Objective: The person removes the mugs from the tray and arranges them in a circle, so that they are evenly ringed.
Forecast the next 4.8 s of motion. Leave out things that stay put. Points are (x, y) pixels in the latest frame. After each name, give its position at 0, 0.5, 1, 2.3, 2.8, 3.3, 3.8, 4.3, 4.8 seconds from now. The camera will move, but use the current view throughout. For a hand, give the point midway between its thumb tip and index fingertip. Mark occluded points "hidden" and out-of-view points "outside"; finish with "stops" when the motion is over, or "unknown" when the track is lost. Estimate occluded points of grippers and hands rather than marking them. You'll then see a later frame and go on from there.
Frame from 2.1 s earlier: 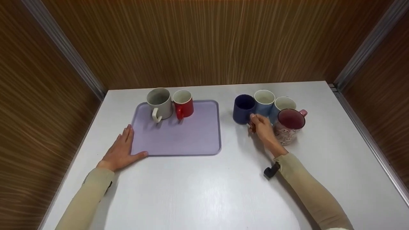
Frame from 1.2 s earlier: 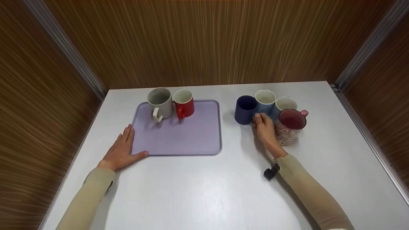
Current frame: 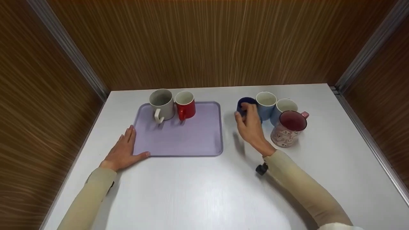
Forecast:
red mug with white interior: (185, 105) (185, 105) (185, 105) (186, 106) (186, 103) (189, 102) (195, 108) (207, 114) (231, 125)
right hand: (242, 107) (210, 109) (189, 111) (186, 115) (189, 112) (195, 112) (205, 117) (222, 123) (249, 130)

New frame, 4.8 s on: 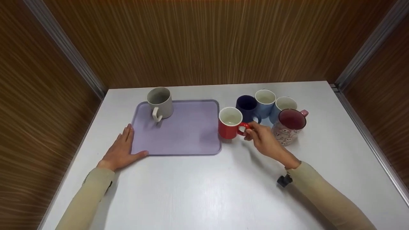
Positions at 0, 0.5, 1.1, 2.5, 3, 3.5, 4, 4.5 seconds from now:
red mug with white interior: (230, 123) (243, 127) stops
right hand: (248, 129) (260, 133) (264, 127) (213, 106) (174, 114) (156, 117) (165, 114) (170, 115)

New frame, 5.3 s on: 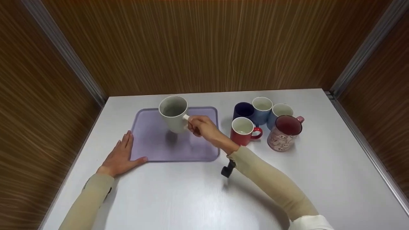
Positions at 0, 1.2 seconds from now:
large off-white mug: (174, 114) (216, 122)
right hand: (194, 123) (241, 133)

